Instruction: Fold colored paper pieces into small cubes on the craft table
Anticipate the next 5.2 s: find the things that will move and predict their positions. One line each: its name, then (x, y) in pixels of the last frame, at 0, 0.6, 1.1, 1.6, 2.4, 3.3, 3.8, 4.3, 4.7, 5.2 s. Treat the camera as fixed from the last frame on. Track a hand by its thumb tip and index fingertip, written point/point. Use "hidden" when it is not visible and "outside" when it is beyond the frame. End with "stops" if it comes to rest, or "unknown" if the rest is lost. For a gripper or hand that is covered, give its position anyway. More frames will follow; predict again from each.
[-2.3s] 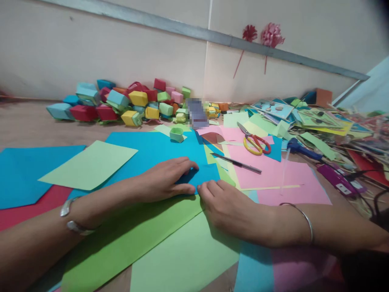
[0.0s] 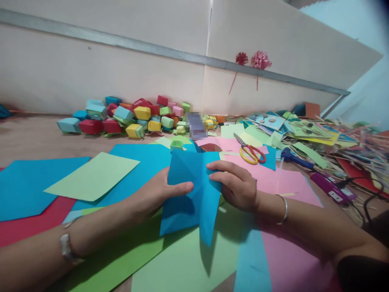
small blue origami paper: (192, 193) (191, 172) (194, 161) (193, 160) (194, 172) (192, 185) (193, 185) (196, 185) (192, 188) (195, 185)
left hand: (197, 176)/(197, 170) (181, 169)/(181, 164) (179, 158)/(183, 154) (180, 163)/(169, 161) (180, 163)/(179, 163) (179, 175)/(172, 179) (186, 179)/(192, 181) (185, 187)/(195, 181) (188, 187)/(195, 184) (187, 188)/(196, 181)
right hand: (217, 178)/(207, 179) (208, 172)/(207, 172) (209, 166)/(212, 169) (209, 165)/(215, 164) (215, 157)/(213, 160) (209, 171)/(207, 174) (209, 171)/(206, 174) (208, 171)/(206, 175) (198, 184)/(195, 189) (199, 199)/(198, 200)

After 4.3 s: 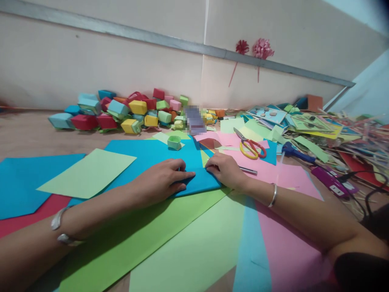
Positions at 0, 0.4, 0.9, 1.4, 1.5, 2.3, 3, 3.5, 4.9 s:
small blue origami paper: (194, 181) (191, 184) (194, 181) (197, 181) (196, 182) (190, 182) (188, 187) (193, 171) (192, 179)
left hand: (184, 182)/(194, 177) (187, 183)/(194, 180) (185, 184)/(195, 177) (184, 184)/(195, 176) (184, 183)/(195, 176) (165, 195)/(179, 160) (178, 177)/(184, 173) unknown
right hand: (207, 166)/(205, 170) (197, 180)/(194, 185) (197, 195)/(197, 196) (224, 198)/(227, 206) (219, 195)/(220, 202) (208, 200)/(213, 209) (205, 182)/(198, 172) (209, 187)/(199, 190) (198, 182)/(206, 185)

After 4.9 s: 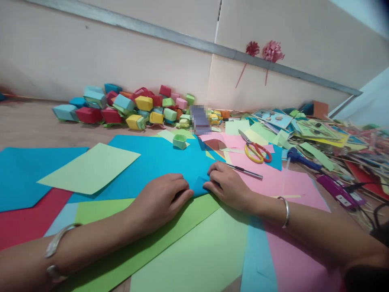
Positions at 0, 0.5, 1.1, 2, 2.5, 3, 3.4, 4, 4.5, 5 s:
small blue origami paper: (196, 180) (196, 177) (197, 173) (198, 174) (198, 173) (197, 172) (196, 176) (193, 176) stops
left hand: (192, 189)/(183, 200) (190, 189)/(182, 199) (191, 190)/(192, 190) (178, 198)/(201, 193) (186, 209)/(197, 204) (189, 204)/(184, 193) (184, 220)/(185, 199) (181, 227)/(186, 206) (186, 206)/(181, 210) (187, 218)/(188, 200)
right hand: (202, 184)/(210, 187) (201, 181)/(209, 185) (200, 182)/(209, 184) (214, 188)/(223, 182) (213, 189)/(222, 183) (215, 170)/(204, 171) (208, 192)/(212, 194) (198, 184)/(209, 179) (196, 184)/(208, 179) (197, 183)/(205, 176)

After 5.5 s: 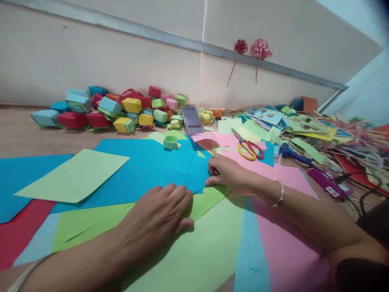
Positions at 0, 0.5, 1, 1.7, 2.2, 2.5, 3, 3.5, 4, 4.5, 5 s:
left hand: (189, 221)/(187, 202) (174, 219)/(173, 214) (172, 196)/(169, 199) (177, 197)/(169, 188) (171, 191)/(172, 194) (163, 203)/(170, 205) (175, 199)/(171, 206) (176, 195)/(174, 195) (180, 197)/(182, 199) (185, 199)/(193, 192) (189, 201)/(196, 191)
right hand: (205, 185)/(215, 177) (204, 185)/(215, 178) (210, 169)/(196, 166) (204, 201)/(189, 180) (200, 188)/(202, 189) (204, 196)/(207, 196) (196, 178)/(205, 178) (196, 180)/(204, 179) (193, 181)/(204, 179) (194, 179)/(203, 176) (206, 182)/(212, 177)

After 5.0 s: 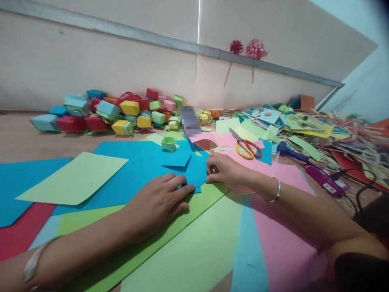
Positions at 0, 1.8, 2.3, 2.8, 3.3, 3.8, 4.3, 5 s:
left hand: (187, 201)/(195, 190) (173, 200)/(177, 206) (175, 206)/(182, 203) (176, 206)/(179, 205) (180, 211)/(182, 203) (185, 215)/(182, 208) (181, 215)/(184, 206) (181, 201)/(179, 208)
right hand: (204, 181)/(210, 176) (203, 189)/(205, 195) (192, 184)/(202, 183) (191, 187)/(202, 184) (192, 185)/(200, 181) (201, 186)/(209, 181) (199, 186)/(207, 183) (203, 188)/(200, 188)

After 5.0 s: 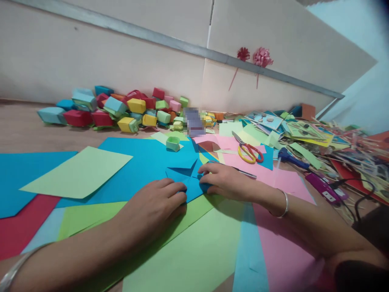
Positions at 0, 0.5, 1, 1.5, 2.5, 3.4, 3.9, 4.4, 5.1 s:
small blue origami paper: (187, 177) (188, 178) (188, 176) (180, 179) (186, 170) (187, 175) (185, 181) (188, 180) (160, 162)
left hand: (184, 201)/(182, 208) (176, 185)/(172, 192) (179, 177)/(172, 184) (176, 166)/(182, 168) (188, 177)/(186, 183) (189, 177)/(185, 184) (189, 182)/(188, 189) (176, 181)/(180, 174) (175, 167)/(181, 165)
right hand: (206, 190)/(202, 189) (200, 188)/(201, 189) (198, 180)/(192, 172) (200, 196)/(191, 196) (202, 167)/(211, 179) (198, 173)/(199, 168) (195, 180)/(198, 177) (202, 174)/(190, 172) (198, 193)/(184, 193)

